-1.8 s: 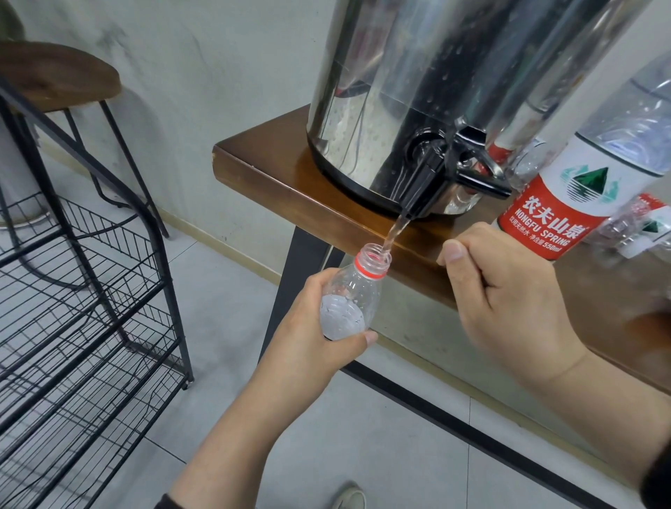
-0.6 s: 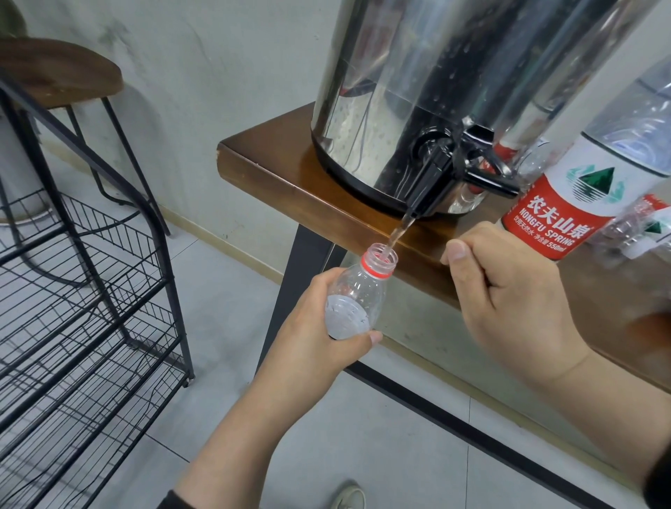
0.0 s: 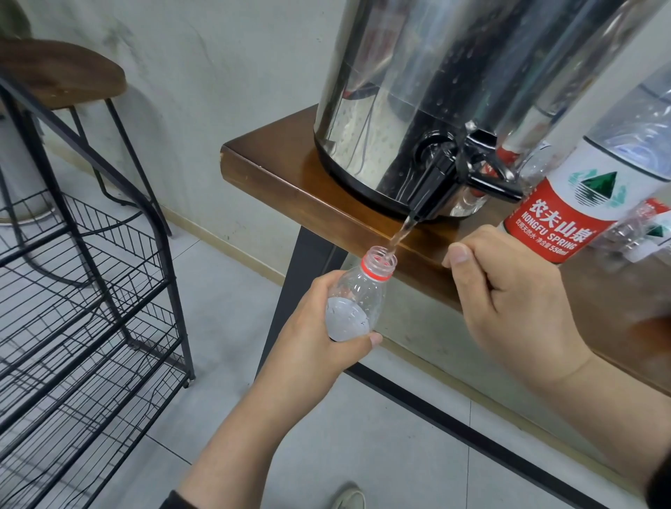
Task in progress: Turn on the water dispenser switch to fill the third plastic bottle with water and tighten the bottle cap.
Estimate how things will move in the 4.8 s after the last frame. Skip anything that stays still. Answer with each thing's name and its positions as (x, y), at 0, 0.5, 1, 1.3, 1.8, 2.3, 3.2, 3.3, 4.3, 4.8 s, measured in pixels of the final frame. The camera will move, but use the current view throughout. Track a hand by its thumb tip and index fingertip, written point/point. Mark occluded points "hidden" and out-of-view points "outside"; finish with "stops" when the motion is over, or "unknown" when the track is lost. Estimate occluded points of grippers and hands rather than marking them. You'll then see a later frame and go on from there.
right hand: (454, 246)/(456, 273) (455, 245)/(456, 274) (456, 247)/(456, 274) (456, 246)/(456, 275) (458, 244)/(457, 275) (456, 246)/(456, 274) (456, 246)/(455, 274) (456, 246)/(456, 274) (534, 214)/(520, 188) (475, 193)/(463, 142)

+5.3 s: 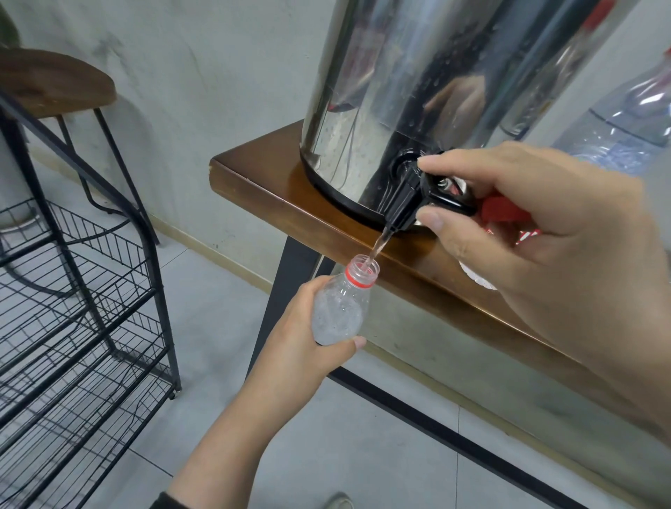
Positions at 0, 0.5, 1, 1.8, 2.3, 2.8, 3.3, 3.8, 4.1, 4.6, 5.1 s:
clear plastic bottle with red and white label: hidden hidden hidden hidden hidden hidden (340, 303) (342, 302) (345, 303) (349, 305) (367, 338)
red bottle cap: hidden hidden hidden hidden hidden hidden (498, 211) (499, 208) (503, 206) (535, 131) (540, 279)
black dispenser tap lever: hidden hidden hidden hidden hidden hidden (450, 192) (451, 189) (455, 184) (465, 119) (468, 124)

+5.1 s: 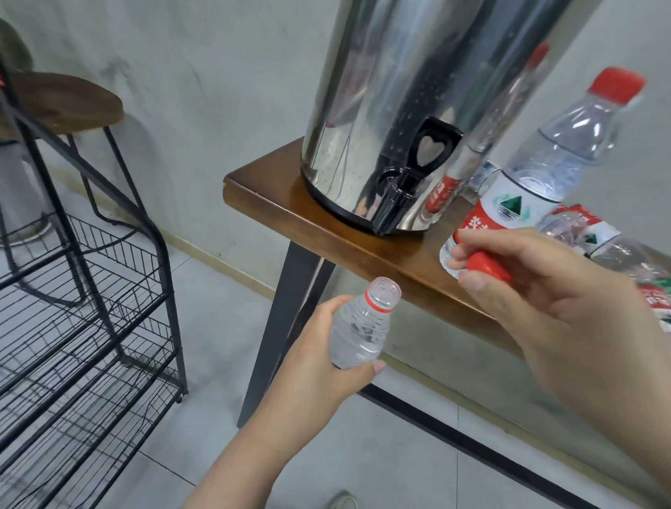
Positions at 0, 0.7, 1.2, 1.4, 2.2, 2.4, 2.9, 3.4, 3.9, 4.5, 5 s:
clear plastic bottle with red and white label: (362, 326) (455, 447) outside outside outside outside outside (633, 254) (581, 223) (590, 221) (590, 221)
clear plastic bottle with red, white and green label: hidden (667, 355) (667, 355) (667, 355) (667, 355) (667, 355) (667, 355) (667, 355) (667, 355) (669, 337) outside
red bottle cap: (486, 268) hidden hidden hidden hidden hidden hidden outside outside outside outside
left hand: (383, 363)/(363, 305) outside unknown

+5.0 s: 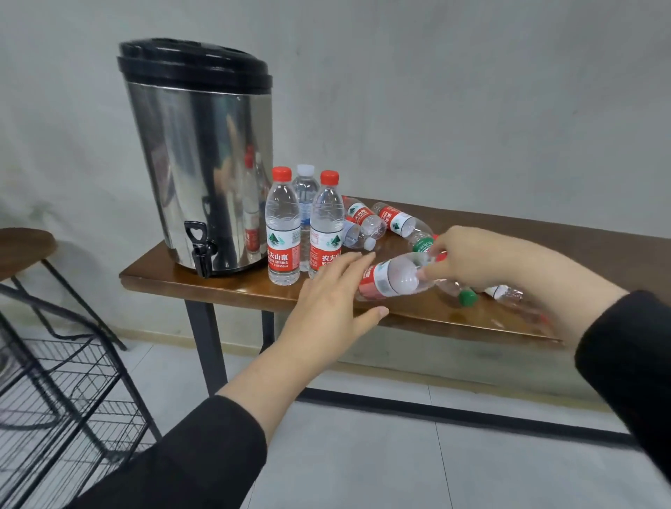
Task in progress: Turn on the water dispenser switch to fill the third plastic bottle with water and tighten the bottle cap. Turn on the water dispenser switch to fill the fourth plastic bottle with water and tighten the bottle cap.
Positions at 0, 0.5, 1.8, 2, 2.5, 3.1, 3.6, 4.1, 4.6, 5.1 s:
clear plastic bottle with red, white and green label: (391, 278) (290, 363) (236, 348) (235, 342) (240, 339) (247, 336) (249, 315) stops
red bottle cap: (443, 258) hidden (207, 218) (209, 224) (212, 243) hidden hidden hidden hidden hidden
black dispenser tap lever: (196, 232) (196, 232) (186, 228) (195, 227) (198, 256) stops
left hand: (386, 307)/(372, 249) (304, 366)/(286, 304) (221, 320)/(203, 300) (219, 314)/(201, 294) (223, 313)/(203, 291) (230, 317)/(209, 297) (225, 315)/(202, 295) (226, 320)/(200, 300) (231, 322)/(204, 302) (231, 323)/(204, 303)
right hand: (419, 275)/(434, 275) (253, 275)/(302, 303) (171, 224)/(197, 233) (182, 234)/(198, 239) (203, 246)/(203, 227) (240, 278)/(259, 294) stops

